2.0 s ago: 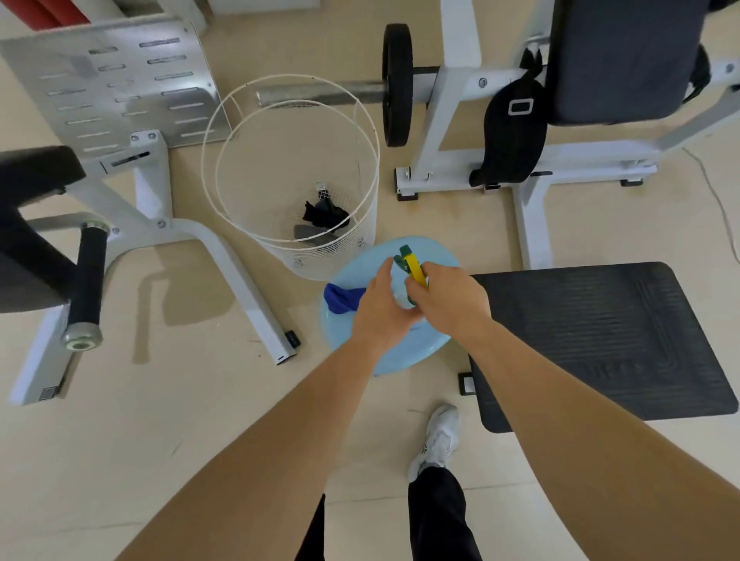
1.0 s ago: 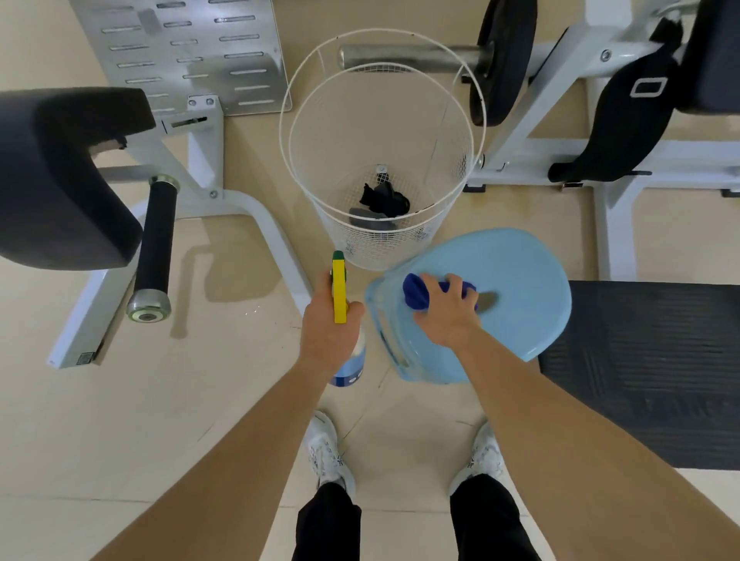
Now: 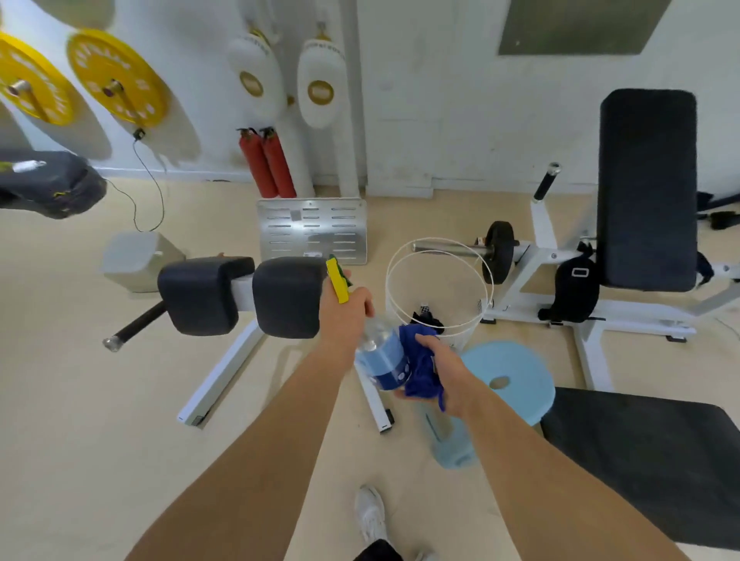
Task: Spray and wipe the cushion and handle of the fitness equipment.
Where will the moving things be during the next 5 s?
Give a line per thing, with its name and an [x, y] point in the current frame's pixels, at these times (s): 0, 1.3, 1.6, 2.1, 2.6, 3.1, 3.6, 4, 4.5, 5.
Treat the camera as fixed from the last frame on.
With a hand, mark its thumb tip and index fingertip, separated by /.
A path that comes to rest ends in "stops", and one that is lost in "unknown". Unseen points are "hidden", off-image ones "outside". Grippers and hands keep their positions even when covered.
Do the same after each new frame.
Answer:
blue spray bottle with yellow trigger: [375, 345] [121, 369] [128, 355] [126, 361] [125, 373] [151, 366] [152, 367] [147, 365] [146, 375] [157, 378]
dark blue cloth: [421, 361] [187, 344] [198, 303] [187, 284] [181, 285] [185, 279] [189, 311] [160, 277] [169, 304] [203, 325]
left hand: [366, 303]/[361, 296] [125, 323]/[124, 305] [140, 311]/[138, 296] [152, 327]/[151, 313] [153, 336]/[149, 330] [167, 340]/[168, 327] [162, 344]/[170, 329] [156, 342]/[164, 325] [158, 352]/[156, 340] [169, 356]/[172, 342]
right hand: [412, 344]/[405, 354] [192, 337]/[209, 331] [206, 297]/[211, 295] [201, 282]/[196, 282] [197, 282]/[191, 283] [193, 295]/[193, 272] [202, 324]/[192, 317] [172, 288]/[162, 271] [189, 314]/[173, 304] [226, 338]/[205, 329]

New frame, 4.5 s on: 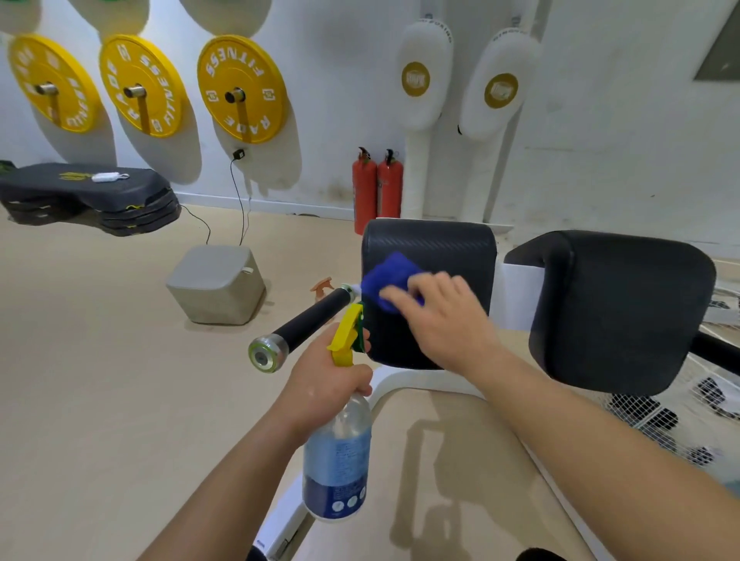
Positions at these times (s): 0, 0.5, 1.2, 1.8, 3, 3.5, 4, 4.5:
blue spray bottle with yellow trigger: [339, 437] [364, 448] [449, 425] [480, 469] [418, 428] [434, 442] [424, 483] [419, 516]
dark blue cloth: [392, 281] [432, 340] [530, 319] [608, 258] [492, 242] [496, 292] [478, 372] [502, 381]
left hand: [369, 381]/[369, 351] [401, 392]/[399, 360] [491, 372]/[483, 341] [498, 401]/[497, 386] [440, 367]/[437, 333] [456, 383]/[450, 348] [445, 427]/[448, 394] [430, 459]/[431, 432]
right hand: [413, 312]/[393, 283] [458, 375]/[432, 349] [515, 348]/[534, 326] [598, 270]/[627, 242] [484, 255]/[514, 222] [486, 305]/[512, 277] [461, 406]/[486, 362] [502, 391]/[517, 360]

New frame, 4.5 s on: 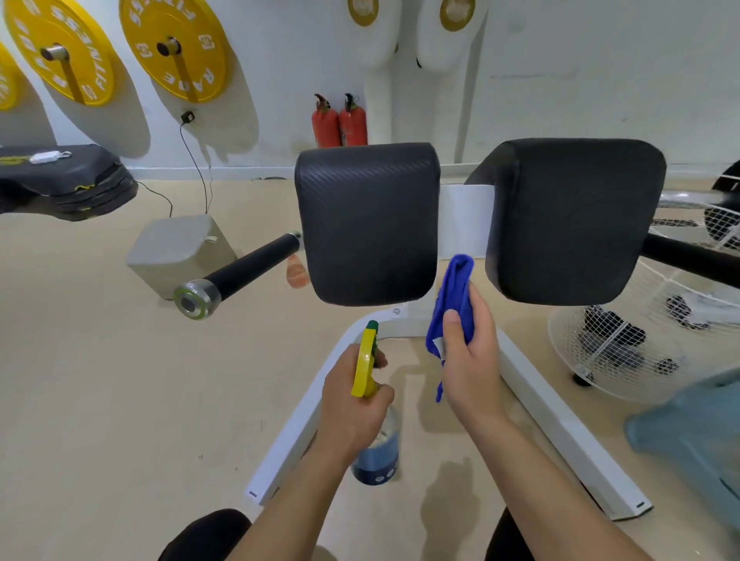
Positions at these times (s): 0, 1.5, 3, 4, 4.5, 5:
blue spray bottle with yellow trigger: [378, 442] [313, 433] [335, 420] [310, 372] [304, 368] [261, 410]
dark blue cloth: [452, 303] [373, 298] [375, 325] [387, 142] [305, 101] [306, 262]
left hand: [388, 389]/[386, 363] [324, 387]/[317, 365] [350, 370]/[341, 328] [316, 318]/[310, 278] [294, 310]/[301, 284] [274, 355]/[274, 326]
right hand: [452, 312]/[466, 281] [392, 318]/[380, 316] [392, 309]/[383, 303] [392, 145]/[400, 118] [310, 104]/[311, 84] [310, 308]/[309, 298]

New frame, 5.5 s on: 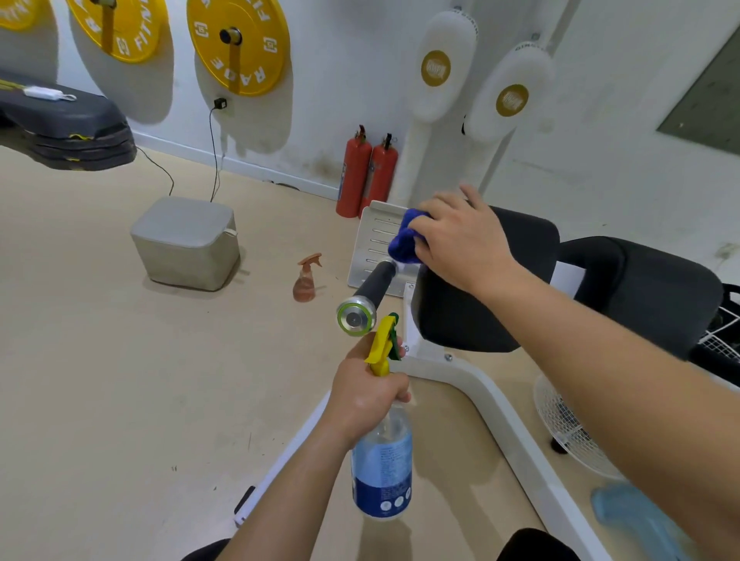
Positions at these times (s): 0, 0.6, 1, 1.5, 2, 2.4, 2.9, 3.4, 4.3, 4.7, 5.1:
blue spray bottle with yellow trigger: [383, 443] [395, 436] [373, 455] [379, 452] [398, 454] [468, 446] [547, 430] [566, 424] [499, 410] [530, 394] [655, 166]
dark blue cloth: [406, 237] [460, 220] [409, 317] [405, 279] [502, 362] [516, 295] [587, 346] [560, 247] [522, 345] [530, 362] [655, 230]
left hand: [406, 388]/[407, 354] [416, 383]/[414, 356] [394, 404]/[393, 369] [394, 400]/[395, 368] [422, 402]/[418, 365] [488, 398]/[486, 355] [568, 380]/[561, 346] [586, 366]/[564, 343] [520, 358]/[523, 322] [547, 335]/[545, 295] [649, 120]/[623, 75]
right hand: [418, 235]/[423, 232] [485, 213]/[476, 204] [418, 357]/[414, 353] [416, 296]/[412, 286] [514, 371]/[507, 370] [533, 306]/[535, 281] [602, 345]/[610, 333] [578, 246]/[588, 215] [530, 345]/[514, 350] [534, 344]/[525, 351] [672, 193]/[625, 222]

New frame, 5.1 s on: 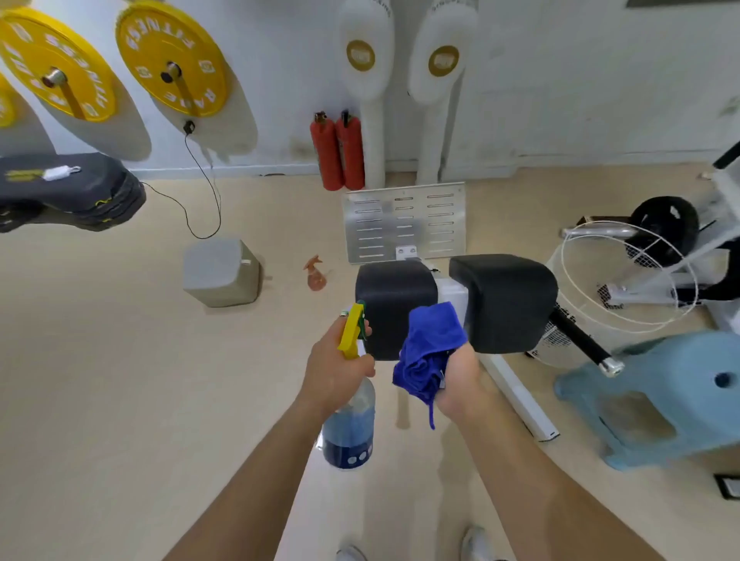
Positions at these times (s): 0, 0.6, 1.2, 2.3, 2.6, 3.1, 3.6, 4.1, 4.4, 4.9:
blue spray bottle with yellow trigger: [350, 414] [298, 310] [309, 243] [292, 249] [301, 250] [302, 255] [301, 264] [297, 262] [309, 258] [298, 260]
dark blue cloth: [428, 349] [435, 290] [434, 288] [406, 264] [370, 276] [360, 280] [426, 254] [366, 257] [403, 256] [397, 250]
left hand: [369, 367]/[368, 330] [339, 281]/[349, 255] [346, 247]/[364, 234] [325, 259]/[340, 254] [333, 256]/[348, 248] [337, 264]/[354, 255] [332, 270]/[347, 263] [324, 264]/[338, 255] [336, 256]/[349, 249] [323, 258]/[338, 253]
right hand: [432, 331]/[422, 338] [443, 269]/[441, 284] [449, 275]/[447, 286] [401, 269]/[419, 264] [360, 286]/[372, 276] [349, 290]/[365, 281] [430, 254]/[441, 248] [368, 258]/[370, 251] [410, 258]/[407, 254] [404, 256]/[401, 253]

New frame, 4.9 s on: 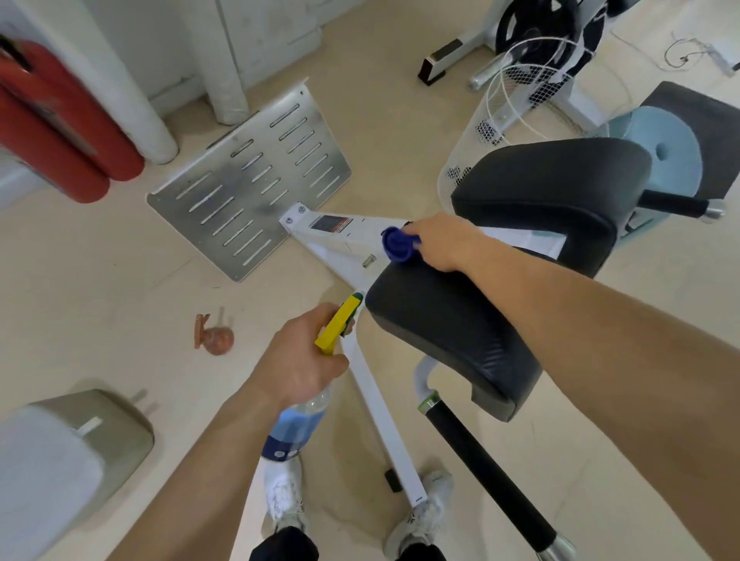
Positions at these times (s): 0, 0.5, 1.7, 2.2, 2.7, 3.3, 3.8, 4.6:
blue spray bottle with yellow trigger: [301, 412] [312, 409] [325, 387] [338, 390] [353, 500] outside outside outside
dark blue cloth: [399, 244] [467, 294] [458, 283] [479, 289] [456, 296] [600, 430] [517, 401] [485, 381]
left hand: [338, 364]/[347, 331] [350, 362]/[362, 334] [371, 340]/[386, 311] [395, 347]/[415, 315] [393, 439]/[412, 405] [443, 502]/[462, 473] [393, 508]/[410, 473] [359, 486]/[374, 453]
right hand: [423, 247]/[405, 243] [492, 292]/[466, 266] [481, 289]/[457, 254] [506, 318]/[484, 279] [480, 310]/[464, 275] [609, 438]/[608, 415] [503, 424]/[466, 401] [471, 400]/[455, 365]

